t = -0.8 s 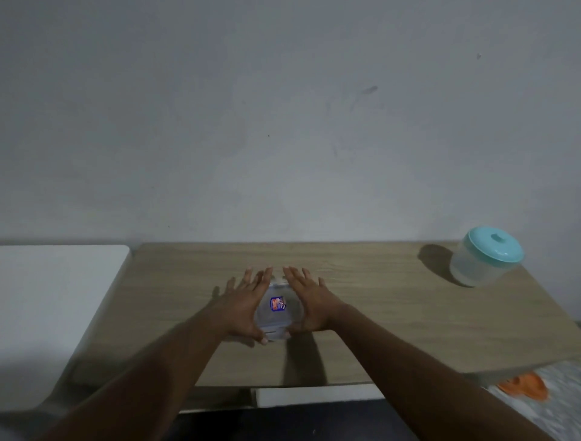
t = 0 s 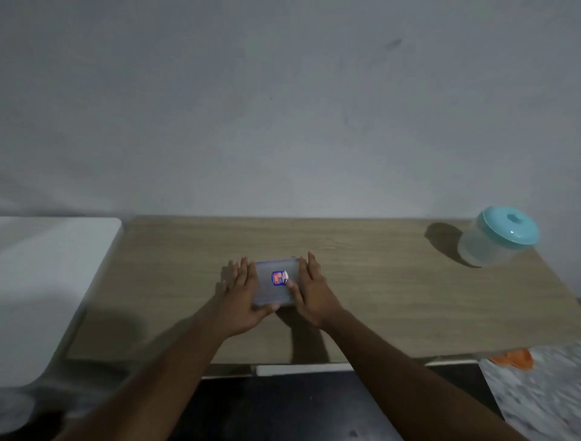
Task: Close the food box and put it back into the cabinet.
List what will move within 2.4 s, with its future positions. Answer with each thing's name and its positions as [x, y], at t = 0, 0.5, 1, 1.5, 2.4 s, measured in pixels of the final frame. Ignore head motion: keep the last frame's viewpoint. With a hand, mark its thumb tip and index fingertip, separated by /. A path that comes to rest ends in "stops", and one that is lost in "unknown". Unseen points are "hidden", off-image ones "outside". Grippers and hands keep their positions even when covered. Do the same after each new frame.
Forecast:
clear plastic food box with labeled lid: [276, 283] [283, 285] [358, 316] [393, 424] [336, 348]
left hand: [279, 301]/[248, 259] [281, 308]/[257, 264] [372, 353]/[330, 296] outside/[367, 401] [336, 363]/[323, 343]
right hand: [288, 281]/[303, 258] [298, 283]/[314, 264] [380, 313]/[390, 285] [416, 419]/[423, 381] [356, 358]/[352, 344]

